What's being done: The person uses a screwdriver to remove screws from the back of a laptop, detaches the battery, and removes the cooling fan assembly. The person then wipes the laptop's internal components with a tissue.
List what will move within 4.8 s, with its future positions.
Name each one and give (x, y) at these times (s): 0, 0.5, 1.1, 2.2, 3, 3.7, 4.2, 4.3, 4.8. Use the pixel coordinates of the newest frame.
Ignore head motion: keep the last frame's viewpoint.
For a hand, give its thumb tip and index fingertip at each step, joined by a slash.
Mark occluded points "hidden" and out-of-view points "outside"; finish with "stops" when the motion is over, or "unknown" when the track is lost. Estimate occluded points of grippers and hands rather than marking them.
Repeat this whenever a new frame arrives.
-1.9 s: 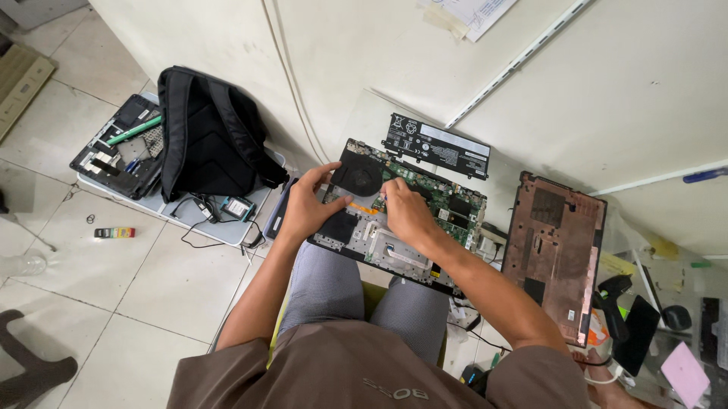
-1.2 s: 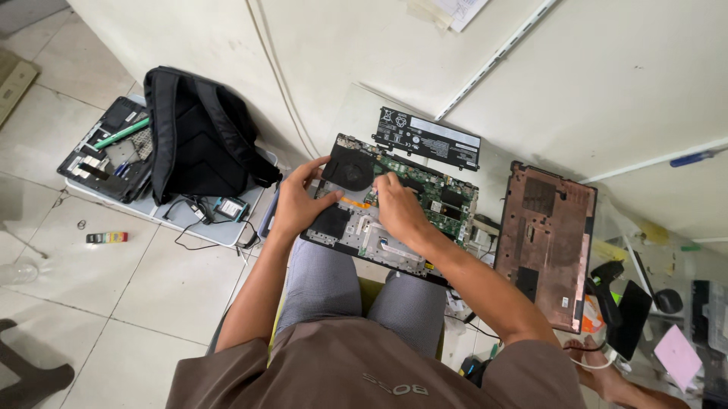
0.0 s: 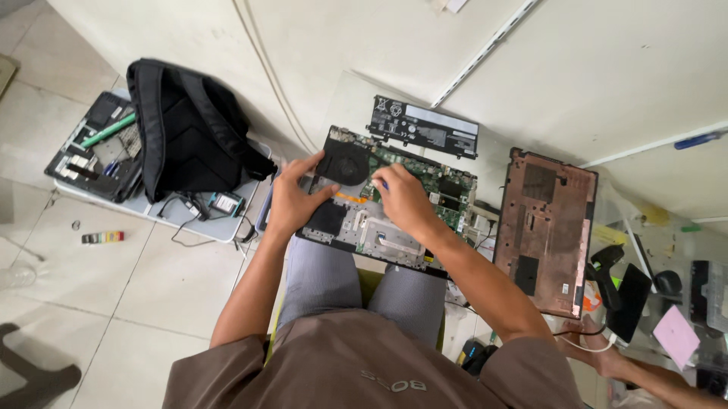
cooling fan with copper heat pipe: (346, 165) (360, 156) (360, 194) (351, 213) (371, 195) (371, 203) (370, 198) (367, 200) (358, 198)
blue-handled screwdriver: (383, 184) (441, 180) (489, 228) (486, 267) (490, 253) (516, 217) (486, 185) stops
left hand: (336, 183)/(322, 150) (346, 156)/(339, 144) (322, 173)/(313, 177) (307, 181)/(299, 187) (357, 224)/(342, 179) (358, 233)/(341, 184) (359, 227)/(339, 180) (358, 227)/(339, 184) (355, 224)/(331, 183)
right hand: (375, 184)/(374, 180) (425, 181)/(420, 166) (456, 217)/(442, 193) (448, 258)/(448, 210) (453, 241)/(458, 206) (532, 181)/(534, 162) (477, 170)/(483, 149) (477, 173)/(486, 150) (486, 182)/(494, 161)

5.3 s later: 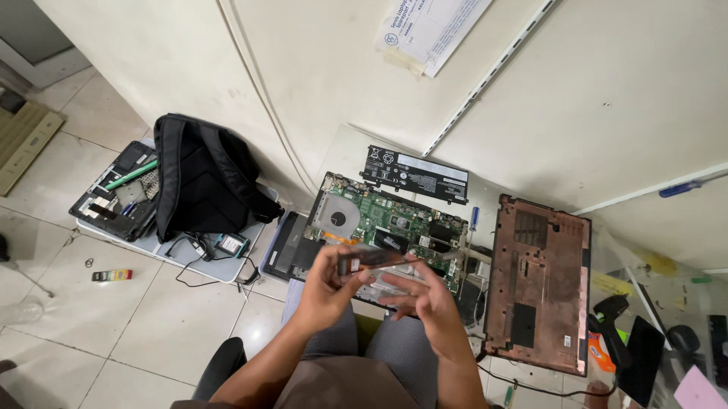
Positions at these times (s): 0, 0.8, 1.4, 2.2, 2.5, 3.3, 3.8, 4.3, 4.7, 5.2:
cooling fan with copper heat pipe: (370, 261) (399, 288) (414, 281) (420, 290) (423, 291) (421, 302) (413, 302) (421, 295) (410, 294) (414, 302)
left hand: (365, 275)/(355, 258) (346, 265)/(359, 247) (389, 289)/(392, 280) (390, 297)/(392, 290) (397, 302)/(396, 301) (393, 312)/(389, 304) (391, 308)/(390, 297) (383, 304)/(380, 292) (384, 307)/(378, 294) (388, 316)/(386, 280)
right hand: (421, 298)/(410, 254) (412, 303)/(428, 264) (427, 292)/(438, 269) (427, 316)/(434, 295) (426, 316)/(434, 310) (426, 326)/(437, 323) (430, 318)/(433, 307) (439, 305)/(432, 278) (447, 311)/(442, 282) (436, 319)/(438, 303)

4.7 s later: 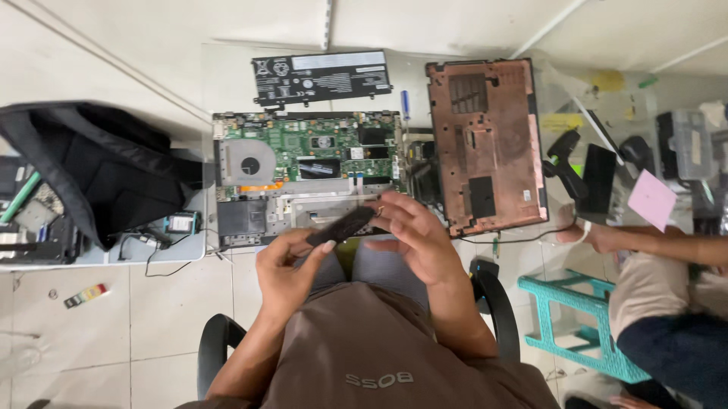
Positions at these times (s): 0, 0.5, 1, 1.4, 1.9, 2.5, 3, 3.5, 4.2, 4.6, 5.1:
cooling fan with copper heat pipe: (345, 225) (356, 229) (364, 241) (373, 266) (344, 260) (313, 209) (323, 197) stops
left hand: (328, 245)/(316, 235) (339, 250)/(325, 213) (335, 252)/(328, 226) (359, 285)/(345, 243) (332, 277)/(313, 235) (264, 267)/(247, 239) (247, 275)/(233, 255) (319, 239)/(274, 195) (235, 202)/(217, 184) (234, 205)/(220, 191) (231, 206)/(219, 191)
right hand: (393, 225)/(383, 194) (388, 234)/(386, 216) (391, 258)/(392, 239) (399, 280)/(402, 265) (376, 265)/(373, 254) (348, 216)/(345, 200) (346, 199)/(349, 180) (412, 227)/(409, 214) (418, 241)/(423, 227) stops

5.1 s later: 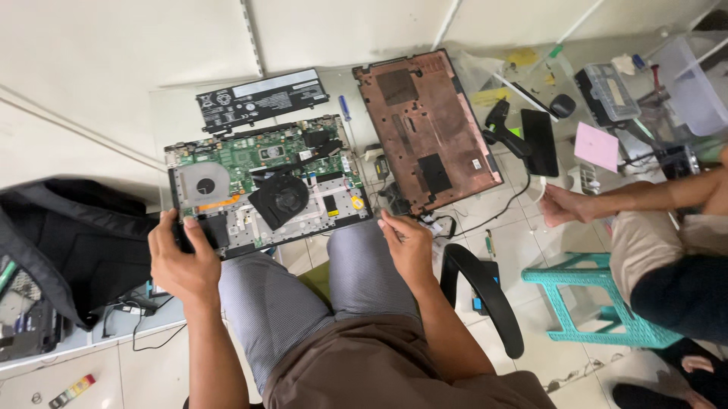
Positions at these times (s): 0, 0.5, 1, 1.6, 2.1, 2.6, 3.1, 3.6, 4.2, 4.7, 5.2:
white tissue sheet: hidden hidden hidden hidden hidden hidden hidden (497, 40) (546, 46) (528, 76) (503, 120)
left hand: (185, 220)/(173, 210) (187, 226)/(172, 216) (184, 225)/(168, 214) (185, 225)/(171, 213) (185, 225)/(170, 213) (189, 224)/(173, 212) (190, 223)/(173, 212) (194, 220)/(177, 206) (188, 220)/(177, 209) (191, 218)/(176, 207) (302, 226)/(230, 180)
right hand: (380, 225)/(381, 210) (381, 232)/(385, 219) (382, 225)/(386, 213) (384, 226)/(388, 215) (385, 225)/(390, 215) (386, 222)/(390, 214) (385, 222)/(389, 214) (414, 206)/(412, 200) (529, 57)/(553, 60) unknown

